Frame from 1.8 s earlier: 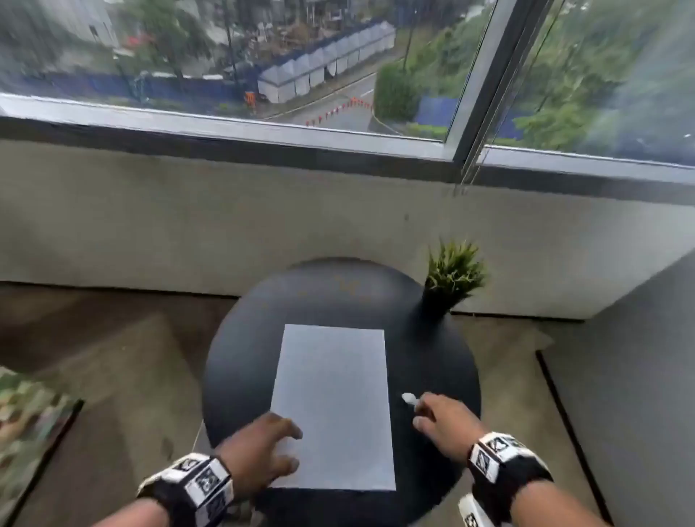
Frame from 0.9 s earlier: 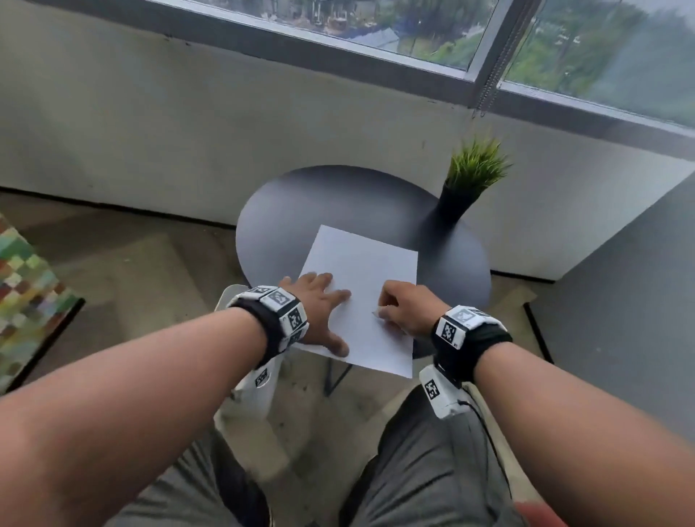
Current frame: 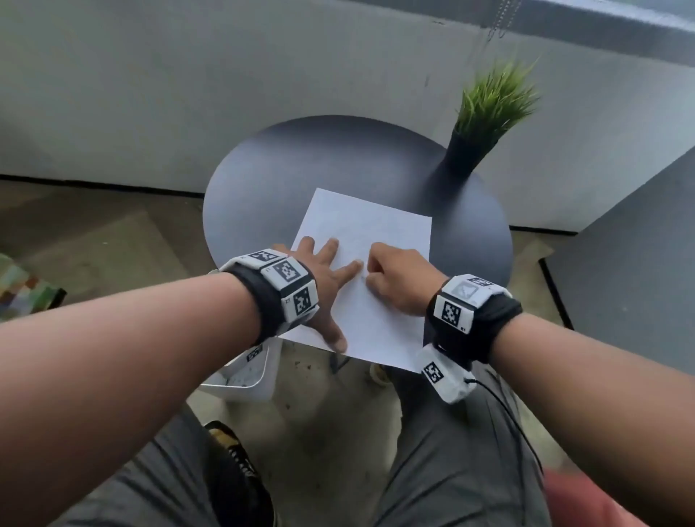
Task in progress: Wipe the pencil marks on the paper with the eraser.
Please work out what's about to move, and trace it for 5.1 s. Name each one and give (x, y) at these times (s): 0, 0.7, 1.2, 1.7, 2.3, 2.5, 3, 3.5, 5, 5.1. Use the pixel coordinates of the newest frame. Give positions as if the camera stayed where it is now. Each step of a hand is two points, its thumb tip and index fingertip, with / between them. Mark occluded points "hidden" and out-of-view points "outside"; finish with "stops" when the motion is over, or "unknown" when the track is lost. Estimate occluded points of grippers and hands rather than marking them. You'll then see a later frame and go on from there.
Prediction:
white paper sheet with pencil marks: (358, 277) (357, 283) (357, 284) (358, 285) (358, 275) (357, 273) (360, 274) (359, 273) (340, 265) (341, 264)
small white eraser: hidden hidden hidden hidden hidden (394, 277) (377, 316) (400, 282) hidden (401, 278)
left hand: (346, 349)/(360, 260) (338, 349)/(355, 264) (350, 344)/(358, 266) (349, 345)/(377, 264) (348, 331)/(377, 249) (348, 328)/(382, 247) (344, 326)/(387, 254) (340, 328)/(384, 256) (351, 332)/(369, 256) (354, 332)/(377, 259)
right hand: (370, 275)/(373, 273) (360, 290)/(363, 286) (393, 265)/(396, 264) (371, 318)/(373, 313) (385, 298)/(388, 292) (394, 275)/(398, 270) (388, 315)/(384, 311) (400, 280)/(403, 274) (389, 289)/(392, 286) (405, 276)/(409, 273)

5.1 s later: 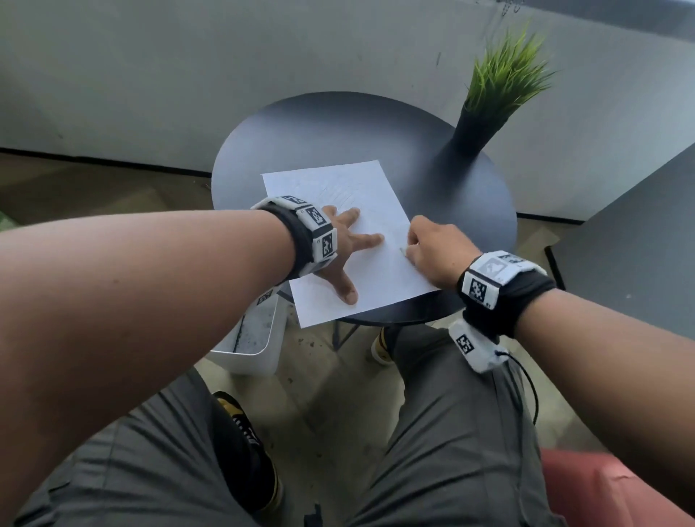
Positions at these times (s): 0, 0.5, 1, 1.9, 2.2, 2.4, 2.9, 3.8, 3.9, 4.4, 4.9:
white paper sheet with pencil marks: (345, 237) (345, 238) (346, 237) (359, 230) stops
small white eraser: (404, 251) (406, 256) (407, 261) (375, 258) (375, 257) (374, 256) (373, 255) (393, 262) (395, 263) (377, 277) (357, 291)
left hand: (357, 301)/(382, 233) (369, 301)/(384, 231) (375, 301)/(390, 232) (342, 305)/(350, 223) (343, 307)/(349, 222) (341, 308)/(347, 222) stops
right hand: (409, 249)/(412, 246) (382, 289)/(379, 286) (410, 261)/(415, 257) (378, 256)/(381, 251) (361, 266)/(363, 262) (347, 273)/(347, 267) (377, 252)/(383, 248) (364, 294)/(367, 289) (400, 261)/(408, 258) (374, 292)/(379, 286) (363, 290)/(368, 285)

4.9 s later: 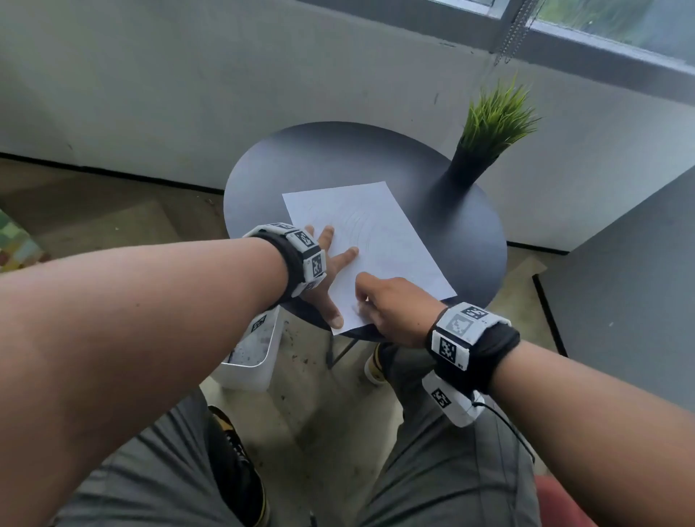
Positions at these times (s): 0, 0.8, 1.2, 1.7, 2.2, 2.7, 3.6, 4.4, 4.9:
white paper sheet with pencil marks: (364, 252) (371, 273) (375, 277) (377, 277) (377, 278) (377, 278) (376, 278) (368, 290) (368, 291)
small white eraser: (358, 306) (356, 281) (358, 267) (361, 268) (364, 268) (372, 267) (386, 267) (374, 272) (367, 275)
left hand: (342, 326)/(354, 244) (330, 326)/(328, 243) (329, 322)/(336, 239) (328, 325)/(338, 248) (326, 322)/(341, 243) (330, 325)/(346, 245) (341, 314)/(344, 249) (336, 325)/(355, 247) (336, 326)/(358, 247)
right hand: (364, 305)/(369, 301) (360, 276)/(362, 272) (361, 265)/(363, 260) (333, 291)/(327, 282) (366, 265)/(371, 263) (344, 311)/(342, 306) (388, 262)/(395, 265) (353, 286)/(354, 278) (370, 275)/(372, 272)

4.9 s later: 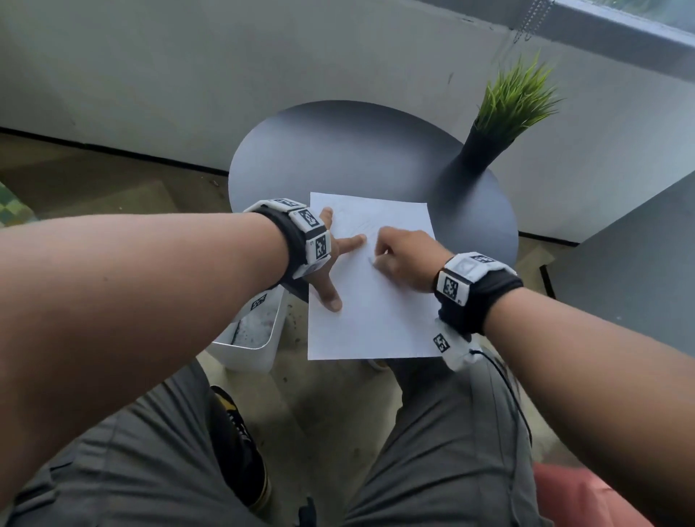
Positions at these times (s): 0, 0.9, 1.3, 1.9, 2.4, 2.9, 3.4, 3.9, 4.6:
white paper sheet with pencil marks: (375, 276) (373, 276) (375, 276) (376, 276) (366, 298) stops
small white eraser: (374, 260) hidden hidden (391, 262) (380, 252) hidden hidden hidden hidden
left hand: (342, 310)/(365, 230) (338, 311)/(367, 231) (338, 312)/(367, 231) (340, 307)/(363, 240) (340, 308)/(366, 235) (341, 311)/(373, 236) (342, 312)/(375, 236) (338, 308)/(380, 238) (337, 309)/(380, 241)
right hand: (377, 259)/(379, 257) (360, 296)/(358, 292) (376, 304)/(372, 299) (393, 261)/(400, 260) (382, 250)/(388, 246) (370, 253)/(371, 249) (362, 276)/(358, 272) (389, 262)/(393, 258) (370, 277)/(369, 268)

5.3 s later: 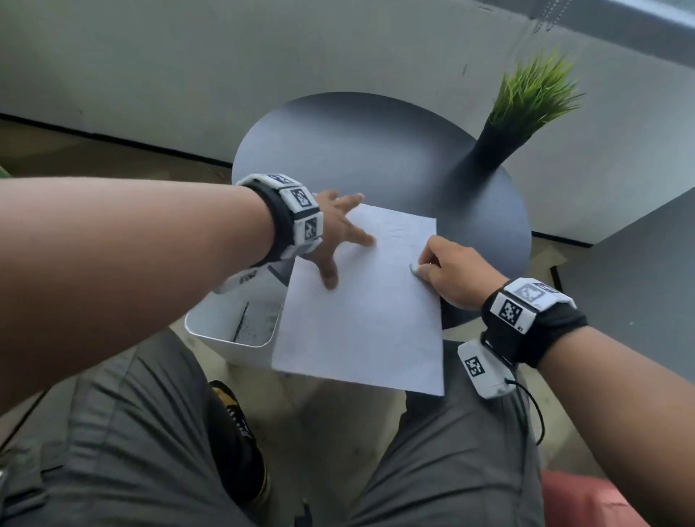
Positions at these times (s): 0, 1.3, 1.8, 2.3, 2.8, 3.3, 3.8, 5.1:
white paper sheet with pencil marks: (367, 293) (358, 272) (359, 272) (360, 271) (360, 272) (361, 271) (363, 269) (386, 245)
small white eraser: (415, 268) (407, 254) (412, 257) (416, 261) (369, 299) (423, 264) hidden hidden
left hand: (336, 288)/(376, 237) (357, 299)/(390, 241) (347, 317)/(389, 241) (349, 316)/(389, 239) (348, 318)/(389, 240) (352, 316)/(391, 239) (355, 315)/(390, 236) (362, 310)/(380, 230)
right hand: (415, 266)/(424, 268) (410, 252)/(416, 252) (377, 298)/(375, 292) (418, 259)/(423, 258) (379, 295)/(378, 289) (425, 264)/(431, 263) (383, 294)/(385, 291) (384, 304)/(391, 302)

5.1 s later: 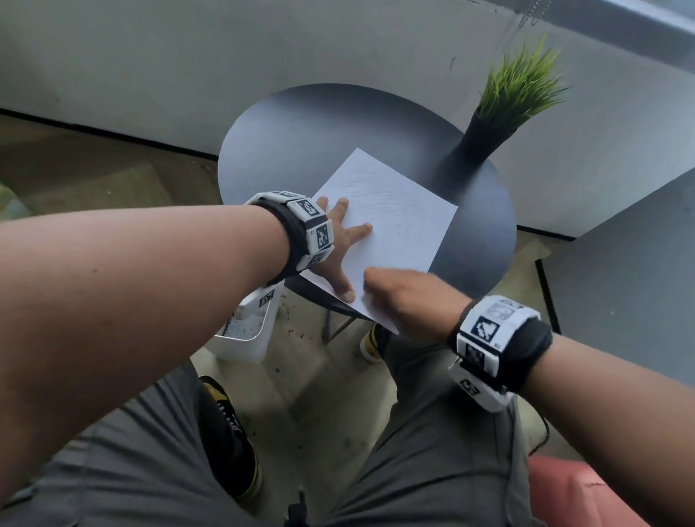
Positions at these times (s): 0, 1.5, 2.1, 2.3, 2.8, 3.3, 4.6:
white paper sheet with pencil marks: (375, 237) (361, 289) (354, 284) (352, 285) (353, 284) (354, 284) (363, 274)
small white eraser: hidden (383, 263) (349, 236) (343, 249) (331, 245) (345, 243) (370, 242)
left hand: (351, 301)/(369, 222) (334, 288)/(332, 216) (327, 288)/(347, 213) (325, 290)/(348, 211) (324, 289)/(349, 210) (324, 291)/(350, 209) (333, 275)/(344, 216)
right hand: (373, 295)/(379, 293) (381, 262)/(383, 261) (349, 234)/(357, 234) (345, 244)/(347, 244) (334, 243)/(333, 239) (348, 244)/(347, 242) (369, 236)/(379, 235)

